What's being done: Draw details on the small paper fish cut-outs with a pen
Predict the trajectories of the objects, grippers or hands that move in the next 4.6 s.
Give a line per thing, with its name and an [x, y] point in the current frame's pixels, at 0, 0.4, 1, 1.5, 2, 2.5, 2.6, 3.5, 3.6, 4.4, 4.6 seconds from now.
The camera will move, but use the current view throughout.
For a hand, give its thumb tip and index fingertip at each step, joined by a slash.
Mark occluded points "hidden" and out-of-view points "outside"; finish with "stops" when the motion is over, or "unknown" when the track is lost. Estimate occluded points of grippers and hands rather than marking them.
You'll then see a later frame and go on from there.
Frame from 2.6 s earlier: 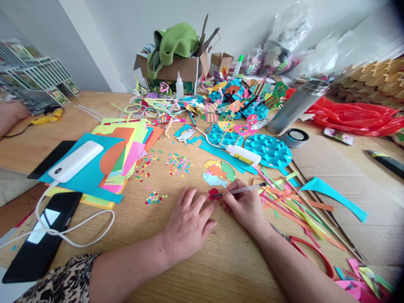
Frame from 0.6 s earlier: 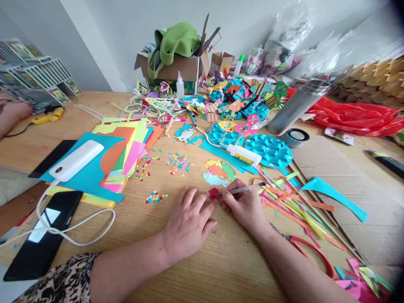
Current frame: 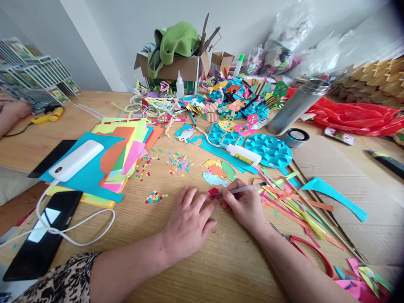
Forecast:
pen: [240, 189] [240, 190] [240, 190] [240, 190] [242, 190] [249, 190] [246, 190] [242, 189] stops
right hand: [219, 188]/[226, 195] [219, 188]/[226, 195] [219, 188]/[226, 196] [219, 189]/[226, 196] [222, 186]/[229, 194] [227, 183]/[231, 189] [226, 184]/[230, 191] [222, 185]/[229, 192] stops

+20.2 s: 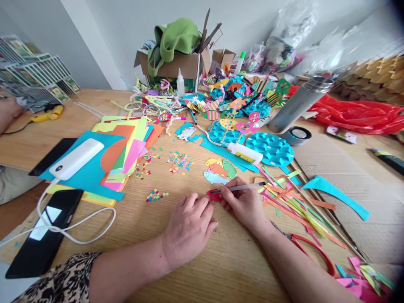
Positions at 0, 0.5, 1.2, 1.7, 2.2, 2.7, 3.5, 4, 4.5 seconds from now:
pen: [238, 188] [237, 189] [241, 188] [262, 191] [242, 198] [227, 197] [246, 191] [233, 200] [230, 195]
red paper fish: [214, 195] [214, 195] [214, 196] [216, 196] [216, 196] [213, 196] [220, 186] [221, 179] [220, 176]
left hand: [214, 222]/[216, 207] [215, 222]/[216, 206] [215, 222]/[216, 205] [217, 222]/[219, 214] [218, 223]/[216, 221] [217, 223]/[211, 228] [215, 220]/[215, 221] stops
right hand: [218, 185]/[224, 193] [219, 185]/[224, 194] [222, 184]/[227, 192] [240, 180]/[242, 185] [229, 189]/[225, 184] [219, 194]/[212, 188] [238, 187]/[230, 180] [232, 194]/[221, 192] [223, 189]/[218, 187]

